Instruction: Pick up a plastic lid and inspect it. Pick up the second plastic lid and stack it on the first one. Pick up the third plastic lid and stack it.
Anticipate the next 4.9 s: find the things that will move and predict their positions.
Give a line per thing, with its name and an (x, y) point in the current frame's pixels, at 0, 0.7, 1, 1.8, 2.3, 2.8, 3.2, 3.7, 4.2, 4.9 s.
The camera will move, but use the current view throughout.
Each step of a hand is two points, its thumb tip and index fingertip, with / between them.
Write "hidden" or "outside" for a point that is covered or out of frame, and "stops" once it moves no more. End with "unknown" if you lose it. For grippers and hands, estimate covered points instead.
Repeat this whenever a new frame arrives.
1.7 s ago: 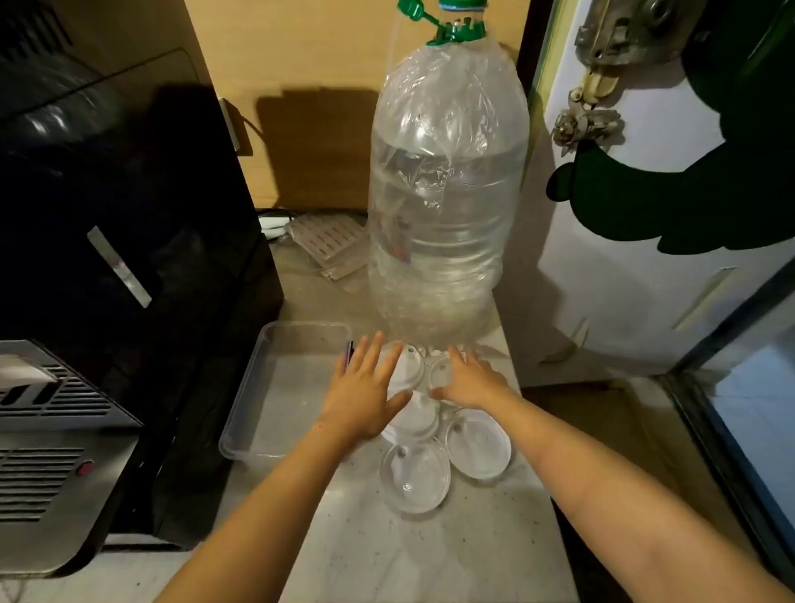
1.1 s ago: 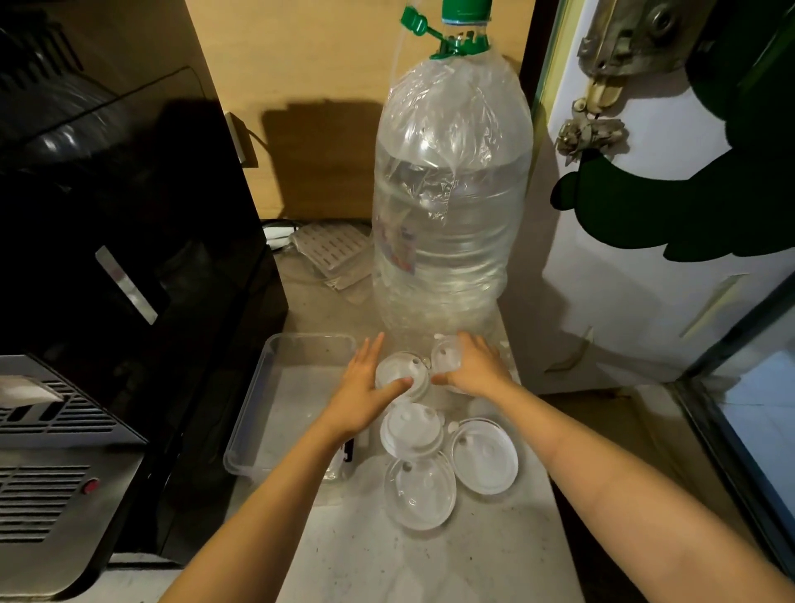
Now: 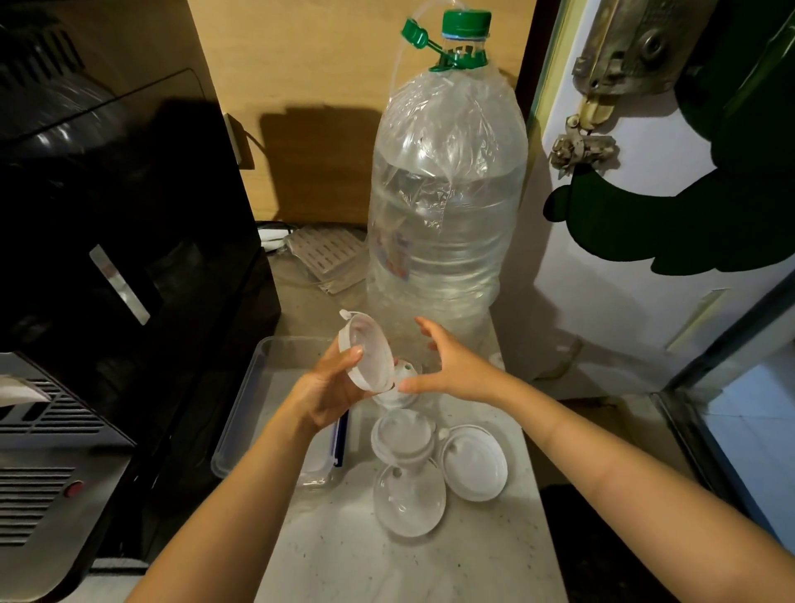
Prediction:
round translucent plastic lid: (366, 352) (334, 371) (334, 368) (365, 331) (359, 329) (349, 320) (350, 329) (328, 339) (299, 344) (292, 345)
round translucent plastic lid: (404, 436) (404, 436) (393, 441) (405, 267) (369, 294) (355, 312) (356, 324) (329, 335) (298, 338) (290, 338)
round translucent plastic lid: (396, 384) (396, 384) (396, 384) (396, 384) (396, 384) (396, 384) (396, 384) (396, 384) (396, 384) (380, 379)
left hand: (371, 355)/(386, 325) (340, 382)/(355, 342) (340, 379)/(352, 340) (366, 331)/(377, 301) (351, 306)/(382, 286) (355, 320)/(374, 289) (366, 334)/(374, 297) (344, 348)/(347, 307) (311, 351)/(318, 310) (301, 353)/(310, 313)
right hand: (392, 384)/(413, 311) (431, 457)/(357, 426) (421, 452)/(358, 421) (407, 310)/(417, 240) (371, 338)/(386, 267) (358, 352)/(370, 284) (355, 354)/(361, 300) (369, 362)/(379, 299) (383, 397)/(356, 360) (390, 391)/(350, 367)

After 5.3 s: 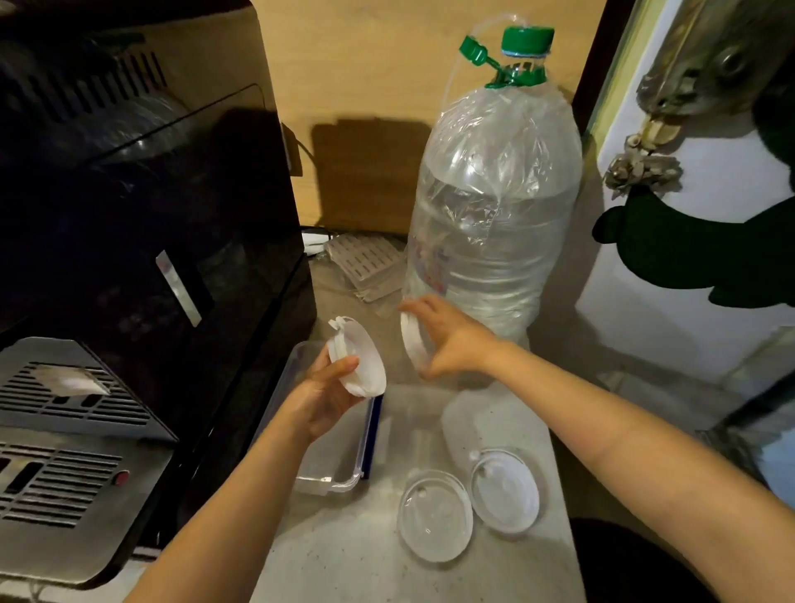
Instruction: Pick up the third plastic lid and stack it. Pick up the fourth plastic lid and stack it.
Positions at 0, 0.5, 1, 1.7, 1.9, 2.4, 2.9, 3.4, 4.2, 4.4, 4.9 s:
round translucent plastic lid: (354, 358) (399, 347) (406, 348) (395, 333) (393, 333) (390, 341) (396, 366) (415, 386) (401, 390) (400, 390) (393, 381)
round translucent plastic lid: (360, 356) (405, 345) (412, 349) (400, 330) (400, 331) (395, 339) (402, 364) (421, 384) (407, 389) (407, 388) (398, 379)
round translucent plastic lid: (416, 339) (446, 287) (431, 313) (412, 325) (411, 325) (405, 333) (419, 365) (441, 393) (421, 399) (418, 399) (401, 390)
round translucent plastic lid: (504, 491) (504, 491) (504, 491) (504, 491) (504, 491) (504, 491) (504, 491) (499, 492) (491, 427) (477, 390) (423, 377)
left hand: (360, 368)/(368, 331) (401, 356)/(412, 319) (404, 332)/(420, 307) (410, 344)/(415, 306) (415, 344)/(415, 305) (416, 354)/(411, 312) (405, 378)/(412, 338) (426, 406)/(433, 361) (414, 413)/(423, 364) (414, 410)/(424, 362) (415, 396)/(433, 356)
right hand: (418, 374)/(394, 304) (422, 321)/(461, 263) (417, 348)/(438, 292) (400, 368)/(409, 321) (399, 370)/(407, 326) (396, 379)/(401, 339) (447, 424)/(461, 353) (479, 524)/(486, 432) (474, 466)/(490, 380) (455, 430)/(472, 336) (409, 417)/(415, 315)

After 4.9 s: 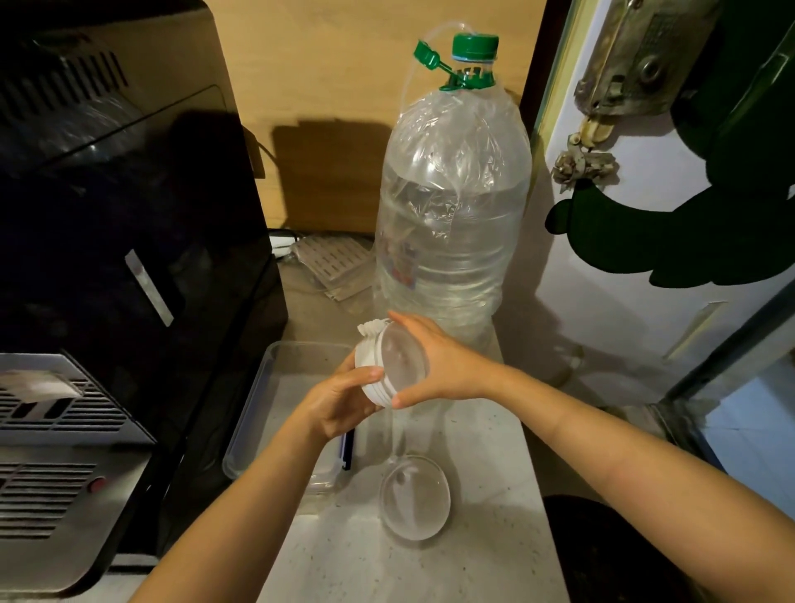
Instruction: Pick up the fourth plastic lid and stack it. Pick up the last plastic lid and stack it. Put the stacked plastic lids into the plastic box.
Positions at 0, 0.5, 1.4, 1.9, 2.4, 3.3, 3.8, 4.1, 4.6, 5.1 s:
round translucent plastic lid: (370, 368) (361, 367) (344, 388) (340, 422) (331, 430) (347, 365) (337, 354) (324, 353) (289, 340) (295, 373)
round translucent plastic lid: (375, 366) (366, 365) (349, 386) (345, 421) (337, 428) (352, 362) (342, 352) (329, 352) (296, 339) (299, 372)
round translucent plastic lid: (380, 364) (371, 364) (355, 384) (352, 419) (344, 426) (358, 359) (348, 350) (335, 349) (303, 338) (303, 371)
round translucent plastic lid: (399, 361) (386, 360) (366, 385) (363, 427) (352, 435) (364, 365) (352, 353) (338, 350) (304, 339) (303, 371)
round translucent plastic lid: (415, 497) (415, 497) (415, 497) (405, 501) (410, 471) (387, 347) (371, 344) (358, 343) (316, 335) (312, 369)
left hand: (392, 378)/(407, 344) (385, 377)/(398, 341) (359, 396)/(365, 361) (358, 434)/(361, 387) (349, 440)/(352, 394) (368, 374)/(388, 332) (363, 358)/(381, 317) (353, 354)/(368, 315) (337, 362)/(305, 306) (316, 404)/(286, 336)
right hand: (387, 401)/(387, 306) (372, 405)/(372, 304) (376, 478)/(396, 388) (381, 536)/(403, 444) (396, 497)/(413, 420) (368, 393)/(378, 290) (356, 389)/(347, 283) (346, 390)/(335, 286) (315, 372)/(306, 298) (299, 387)/(295, 350)

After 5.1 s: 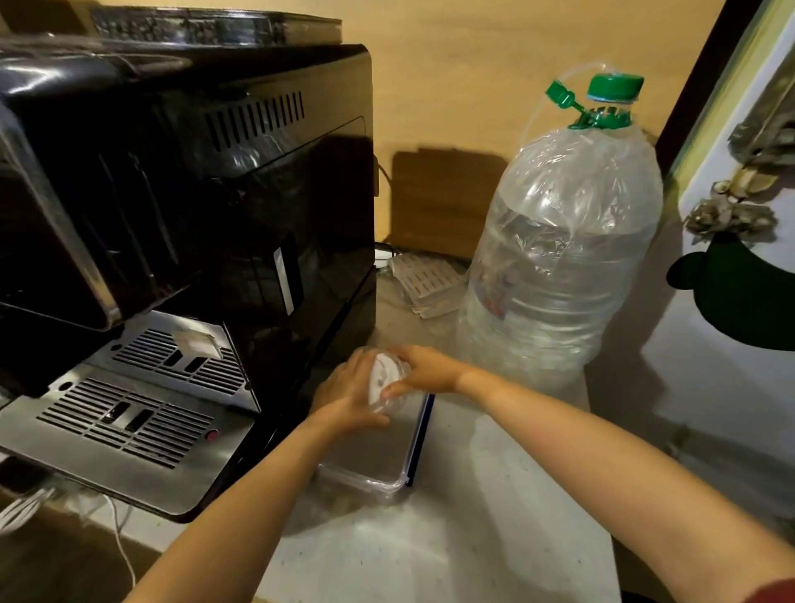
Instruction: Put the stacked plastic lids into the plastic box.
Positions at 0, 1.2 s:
left hand: (391, 413)/(375, 343) (403, 428)/(389, 371)
right hand: (380, 394)/(381, 358) (389, 420)/(397, 378)

